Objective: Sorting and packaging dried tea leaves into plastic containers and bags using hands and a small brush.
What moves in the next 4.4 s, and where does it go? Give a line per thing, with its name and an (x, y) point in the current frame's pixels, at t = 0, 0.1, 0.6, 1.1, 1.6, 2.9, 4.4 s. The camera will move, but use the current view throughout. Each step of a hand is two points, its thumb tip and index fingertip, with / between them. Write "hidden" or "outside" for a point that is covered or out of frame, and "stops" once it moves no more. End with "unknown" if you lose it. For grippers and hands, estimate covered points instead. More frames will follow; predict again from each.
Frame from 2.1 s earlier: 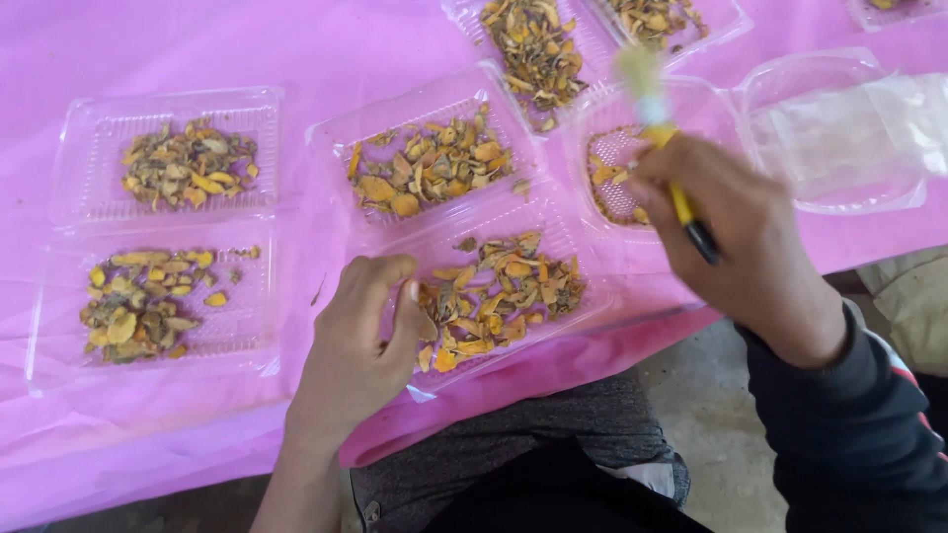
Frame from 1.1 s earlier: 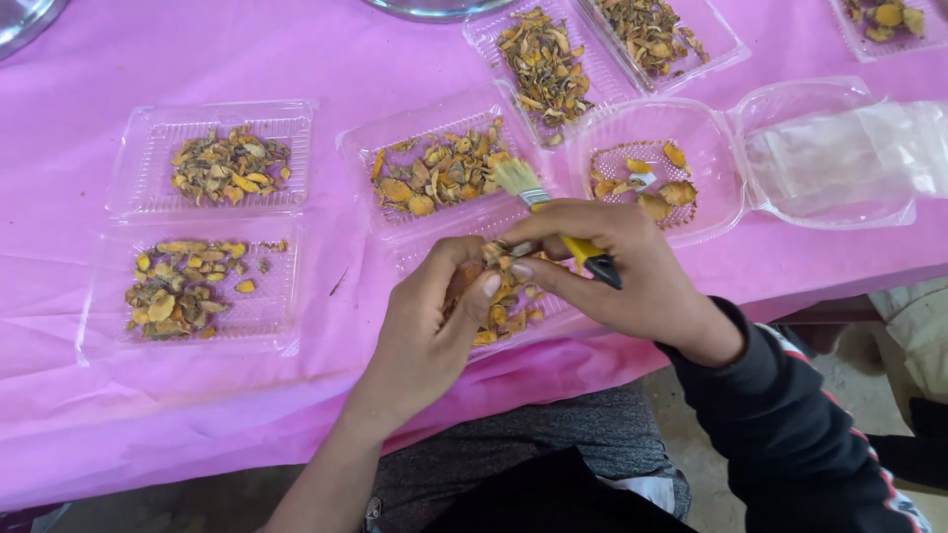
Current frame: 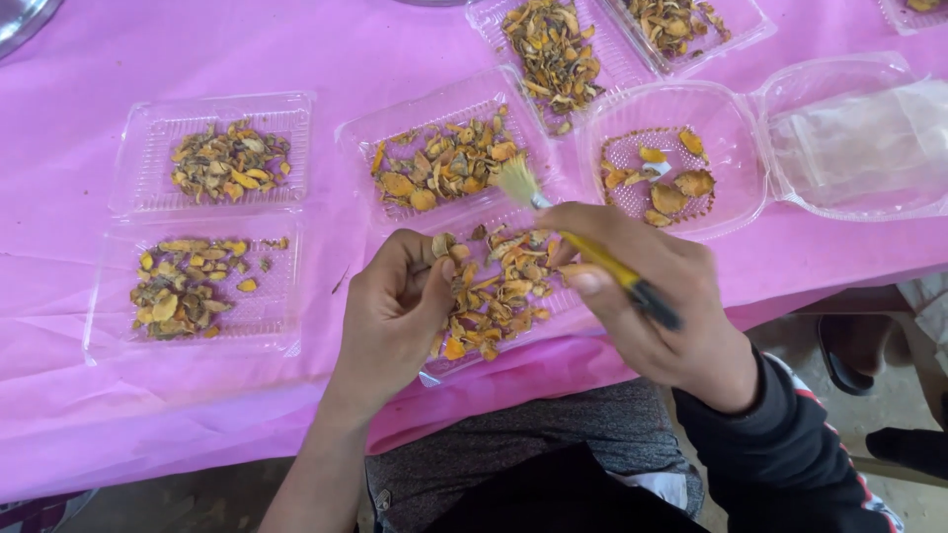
small paintbrush with yellow and black handle: (579, 241) (605, 276) (609, 309) (524, 266) (535, 255) (634, 288) (479, 240)
pale brown dried slice: (443, 244) (442, 242) (445, 253) (476, 278) (479, 275) (475, 274) hidden
left hand: (451, 267)/(443, 286) (448, 264)/(442, 283) (453, 272)/(445, 293) (479, 299)/(482, 296) (471, 298)/(479, 287) (476, 288)/(483, 294) (409, 284)/(409, 254)
right hand: (580, 271)/(544, 220) (641, 300)/(580, 252) (640, 308)/(574, 300) (491, 303)/(478, 258) (508, 290)/(499, 269) (658, 330)/(592, 285) (525, 295)/(442, 283)

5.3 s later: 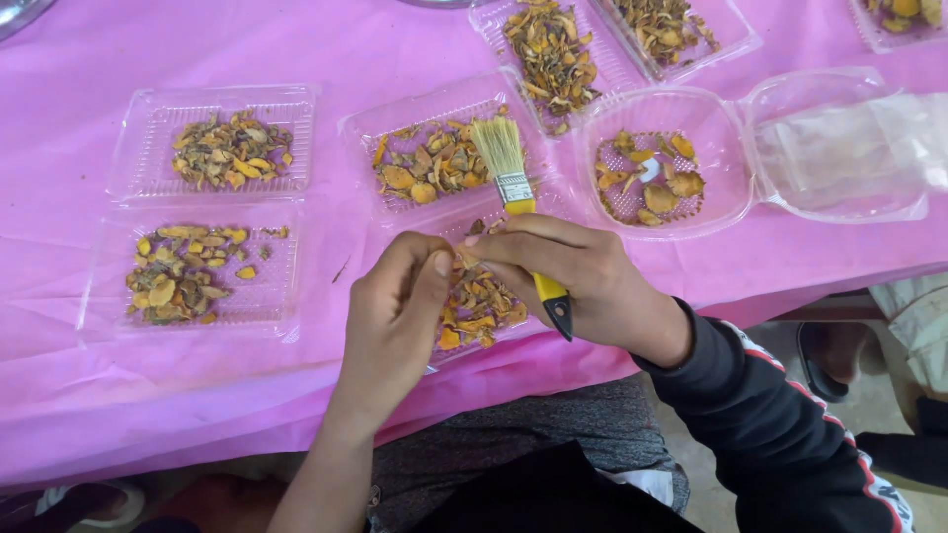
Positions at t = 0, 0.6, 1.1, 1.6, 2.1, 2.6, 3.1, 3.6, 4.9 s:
small paintbrush with yellow and black handle: (527, 228) (593, 239) (585, 296) (588, 257) (524, 216) (571, 188) (609, 296) (578, 238) (591, 203)
tan triangular dried slice: (464, 256) (452, 237) (460, 235) (468, 234) (471, 239) hidden hidden hidden hidden
small yellow dried slice: hidden hidden hidden hidden hidden hidden (454, 238) (519, 269) hidden
left hand: (448, 257)/(457, 277) (441, 251)/(435, 287) (464, 254)/(466, 277) (457, 249)/(461, 278) (465, 264)/(466, 252) (463, 258)/(476, 252) (456, 245)/(468, 266) (509, 286)/(527, 284) (452, 283)/(456, 269)
right hand: (490, 266)/(472, 248) (588, 252)/(545, 190) (605, 332)/(561, 267) (592, 291)/(573, 235) (501, 251)/(487, 241) (572, 177)/(525, 166) (648, 334)/(574, 272) (530, 272)/(527, 246) (540, 249)/(540, 240)

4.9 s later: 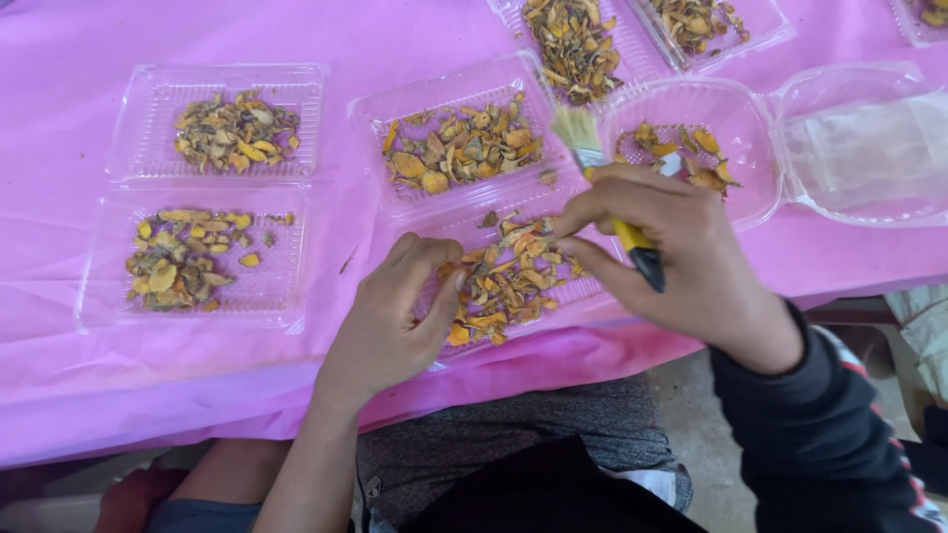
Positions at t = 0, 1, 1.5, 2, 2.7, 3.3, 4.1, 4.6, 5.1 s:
small paintbrush with yellow and black handle: (612, 200) (582, 285) (480, 244) (716, 185) (542, 203) (553, 179) (601, 193) (599, 279) (569, 276)
narrow dried strip: hidden hidden hidden hidden hidden hidden (487, 230) (457, 231) (457, 234)
left hand: (460, 279)/(464, 264) (447, 271)/(448, 279) (437, 278)/(447, 283) (447, 260)/(457, 258) (436, 253)/(444, 255) (433, 250)/(443, 238) (481, 240)/(476, 254) (456, 241)/(464, 243) (448, 251)/(458, 241)
right hand: (555, 247)/(556, 238) (602, 300)/(559, 266) (504, 270)/(454, 264) (672, 193)/(673, 196) (587, 275)/(484, 244) (576, 255)/(527, 230) (557, 237)/(522, 203) (644, 303)/(578, 269) (595, 295)/(547, 274)

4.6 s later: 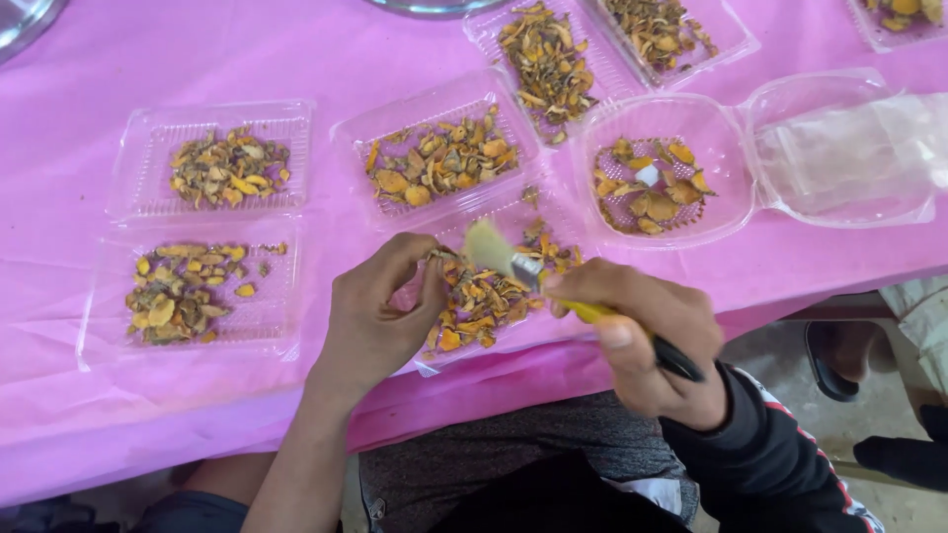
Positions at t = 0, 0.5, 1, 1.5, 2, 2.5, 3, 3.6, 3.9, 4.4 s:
small paintbrush with yellow and black handle: (573, 298) (546, 295) (546, 226) (497, 243) (524, 211) (505, 241) (484, 258) (522, 231) (583, 285) (557, 290)
left hand: (441, 264)/(449, 266) (434, 275)/(443, 265) (430, 271)/(449, 266) (436, 275)/(437, 293) (449, 289)/(457, 261) (438, 327)/(467, 303) (448, 319)/(470, 296) (431, 294)/(445, 309) (431, 287)/(433, 316) (429, 296)/(442, 313)
right hand: (614, 320)/(555, 287) (569, 313)/(527, 293) (484, 291)/(466, 264) (458, 276)/(443, 271) (468, 267)/(463, 255) (479, 284)/(465, 275) (470, 306)/(453, 302) (499, 269)/(479, 260) (645, 358)/(563, 290) (597, 303)/(543, 294)

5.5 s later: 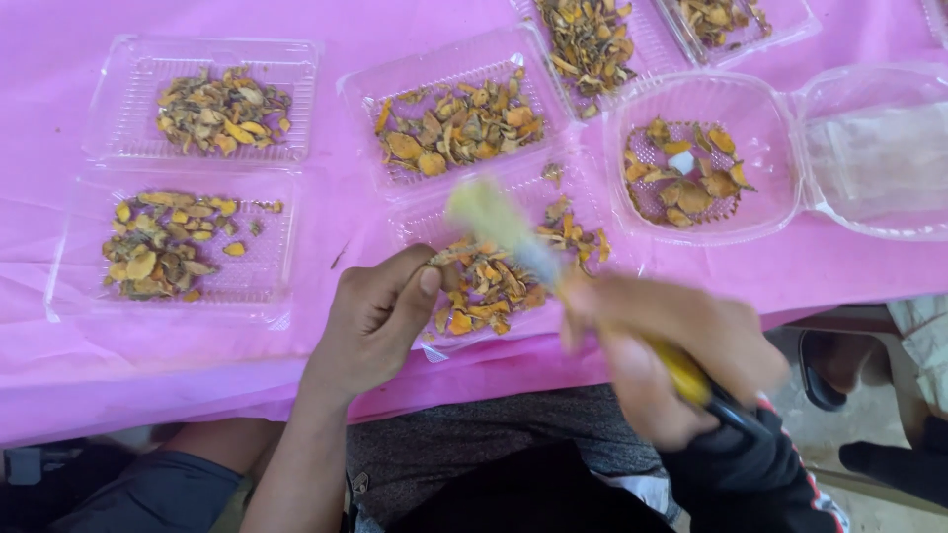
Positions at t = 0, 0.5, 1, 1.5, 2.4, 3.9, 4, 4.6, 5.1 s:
small paintbrush with yellow and black handle: (600, 311) (573, 298) (519, 234) (542, 225) (659, 185) (533, 211) (539, 204) (566, 299) (535, 329)
long orange dried slice: (446, 256) (440, 252) (458, 263) (461, 274) hidden hidden hidden hidden hidden
left hand: (434, 273)/(457, 299) (430, 273)/(403, 315) (437, 286)/(456, 320) (441, 288)/(484, 273) (447, 262)/(461, 240) (457, 268)/(460, 270) (453, 267)/(452, 281) (444, 267)/(435, 292) (441, 267)/(429, 295)
right hand: (614, 295)/(567, 322) (587, 316)/(548, 304) (504, 282)/(488, 261) (521, 268)/(501, 238) (634, 248)/(605, 267) (476, 252)/(466, 251) (488, 245)/(476, 237) (600, 326)/(551, 309) (569, 379)/(527, 351)

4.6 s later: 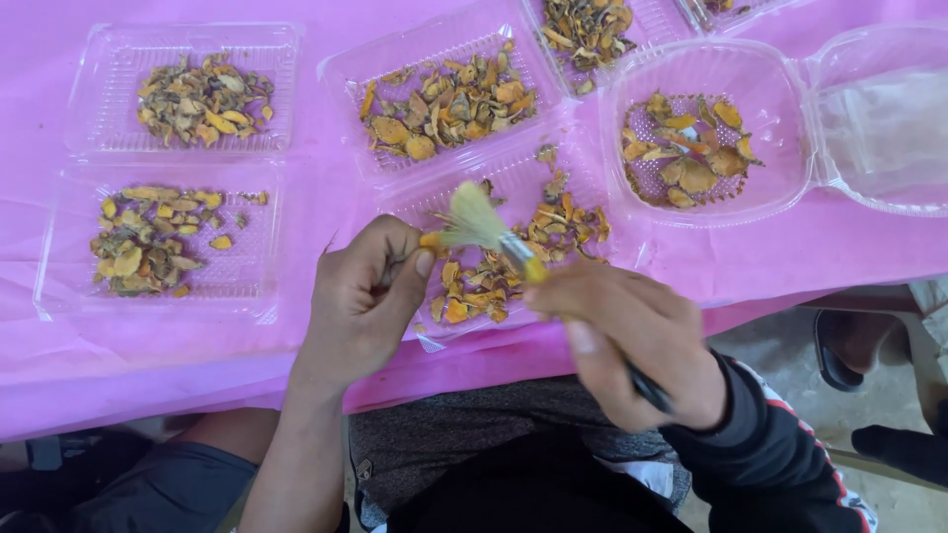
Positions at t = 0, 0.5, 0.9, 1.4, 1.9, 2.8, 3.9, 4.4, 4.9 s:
small paintbrush with yellow and black handle: (550, 289) (518, 320) (493, 227) (484, 228) (546, 343) (554, 171) (665, 237) (498, 367) (548, 187)
small orange dried slice: (434, 240) (434, 248) (434, 255) (433, 265) hidden hidden hidden hidden hidden
left hand: (426, 256)/(417, 282) (422, 255)/(411, 285) (436, 276)/(429, 303) (433, 287)/(451, 249) (429, 269)/(412, 288) (439, 259)/(446, 242) (442, 239)/(449, 228) stops
right hand: (585, 317)/(535, 300) (554, 372)/(510, 344) (483, 296)/(440, 259) (447, 283)/(444, 260) (553, 365)/(513, 352) (510, 240)/(487, 224) (641, 323)/(598, 281) (536, 429)/(481, 421) (514, 258)/(524, 264)

